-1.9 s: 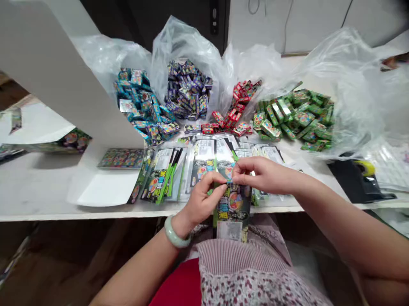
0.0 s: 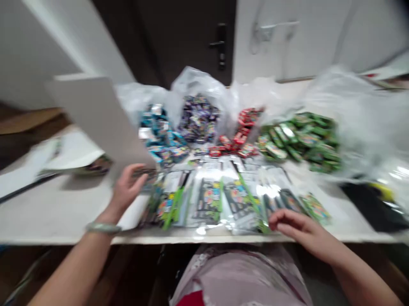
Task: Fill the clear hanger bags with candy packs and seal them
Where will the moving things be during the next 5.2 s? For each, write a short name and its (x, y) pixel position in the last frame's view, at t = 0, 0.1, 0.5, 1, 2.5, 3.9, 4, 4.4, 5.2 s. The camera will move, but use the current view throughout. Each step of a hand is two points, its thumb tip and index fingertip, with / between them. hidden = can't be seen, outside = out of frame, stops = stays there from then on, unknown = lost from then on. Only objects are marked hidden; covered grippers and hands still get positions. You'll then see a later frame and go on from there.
white strip of sticker labels: hidden hidden hidden (320, 190) (323, 194) (323, 185) (325, 184) (323, 182) (321, 181)
right hand: (276, 223)/(271, 224) (308, 213)/(302, 213) (356, 226)/(349, 218) (339, 213)/(345, 205) (348, 201)/(345, 195) (347, 196)/(341, 194) (349, 195)/(343, 194) (347, 189)/(343, 191) (342, 188)/(340, 192)

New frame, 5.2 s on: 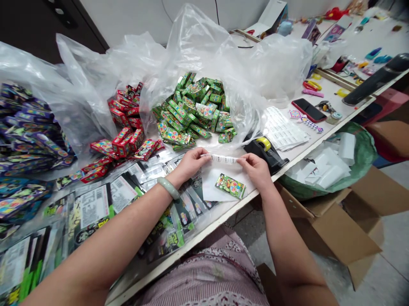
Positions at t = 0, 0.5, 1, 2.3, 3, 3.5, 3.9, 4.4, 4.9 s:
clear hanger bag with black and green printed card: hidden hidden hidden hidden hidden hidden (101, 249) (45, 289) outside
left hand: (213, 158)/(209, 160) (215, 161)/(213, 161) (218, 158)/(214, 160) (216, 158)/(213, 160) (210, 157)/(210, 154) (104, 232)/(107, 222) (114, 260)/(100, 237) (4, 296)/(3, 269) outside/(27, 285)
right hand: (238, 160)/(240, 162) (232, 163)/(235, 162) (232, 160)/(235, 163) (222, 159)/(226, 162) (224, 161)/(226, 158) (164, 201)/(159, 196) (96, 221)/(91, 202) (36, 235)/(50, 229) unknown

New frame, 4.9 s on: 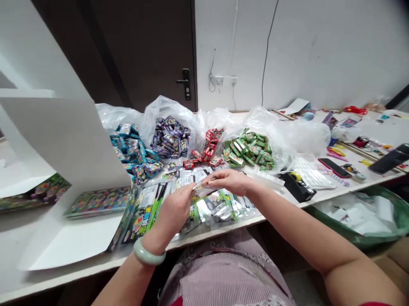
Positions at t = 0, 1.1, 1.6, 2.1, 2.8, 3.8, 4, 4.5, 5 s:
white strip of sticker labels: (268, 178) (268, 178) (268, 178) (268, 178) (268, 178) (270, 173) (270, 172) (265, 167) (265, 167)
clear hanger bag with black and green printed card: (201, 192) (204, 206) (207, 207) (205, 200) (207, 199) (214, 199) (214, 198) (216, 198) (211, 198)
left hand: (192, 194)/(196, 184) (194, 187)/(189, 176) (194, 182)/(196, 182) (198, 179)/(198, 179) (200, 182)/(201, 181) (202, 179)/(202, 179) (204, 178)/(203, 178) (206, 179)/(206, 178) (207, 179)/(207, 180)
right hand: (205, 185)/(202, 186) (210, 198)/(208, 192) (214, 183)/(213, 183) (211, 180)/(214, 180) (213, 182)/(212, 182) (287, 175)/(285, 177) (287, 176)/(286, 179) (282, 166)/(282, 168) (211, 174)/(212, 175)

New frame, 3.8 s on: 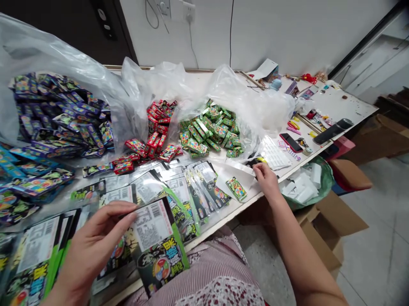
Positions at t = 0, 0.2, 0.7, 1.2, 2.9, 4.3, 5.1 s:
white strip of sticker labels: (238, 167) (238, 166) (234, 174) stops
clear hanger bag with black and green printed card: (158, 244) (157, 245) (162, 243) (148, 258) (125, 216) (140, 215) (122, 209)
green candy pack: hidden hidden hidden hidden (223, 127) (176, 202) hidden
left hand: (135, 214)/(134, 212) (136, 214)/(136, 212) (142, 212)/(141, 209) (142, 216)/(143, 217) (71, 242)/(60, 231) (128, 238)/(134, 197) (115, 237)/(101, 200)
right hand: (255, 168)/(253, 170) (255, 170)/(254, 171) (253, 163)/(252, 164) (146, 206)/(150, 209) (220, 129)/(221, 126) (186, 210)/(163, 193) (164, 162)/(165, 152)

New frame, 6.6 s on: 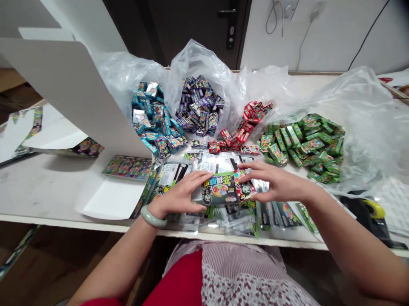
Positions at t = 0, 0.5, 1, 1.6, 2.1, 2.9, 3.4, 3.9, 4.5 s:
clear hanger bag with black and green printed card: (217, 189) (218, 188) (215, 185) (188, 176) (196, 180) (215, 188) (192, 179) (178, 181) (174, 184)
purple candy pack: hidden hidden hidden (201, 115) (234, 162) (233, 182) hidden hidden hidden
left hand: (205, 208)/(216, 176) (206, 209)/(216, 176) (208, 204)/(213, 172) (185, 197)/(178, 167) (190, 199)/(189, 171) (203, 206)/(207, 176) (192, 204)/(184, 170) (174, 209)/(162, 174) (170, 213)/(156, 179)
right hand: (253, 199)/(240, 185) (250, 197)/(241, 184) (237, 187)/(231, 172) (199, 120)/(201, 112) (235, 155)/(235, 150) (229, 176)/(229, 169) (207, 147)/(204, 154) (163, 138)/(166, 134) (162, 133)/(164, 126)

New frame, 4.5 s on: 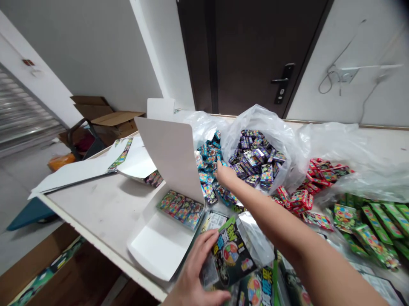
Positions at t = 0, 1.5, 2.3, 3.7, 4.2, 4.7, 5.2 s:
clear hanger bag with black and green printed card: (235, 251) (263, 249) (319, 305) outside outside outside outside
blue candy pack: (217, 165) (331, 285) outside outside outside outside hidden
left hand: (228, 300)/(216, 237) (258, 281)/(258, 238) outside/(305, 275) outside outside outside (303, 289)/(305, 285)
right hand: (217, 175)/(219, 167) outside/(329, 284) outside/(341, 284) outside outside outside outside

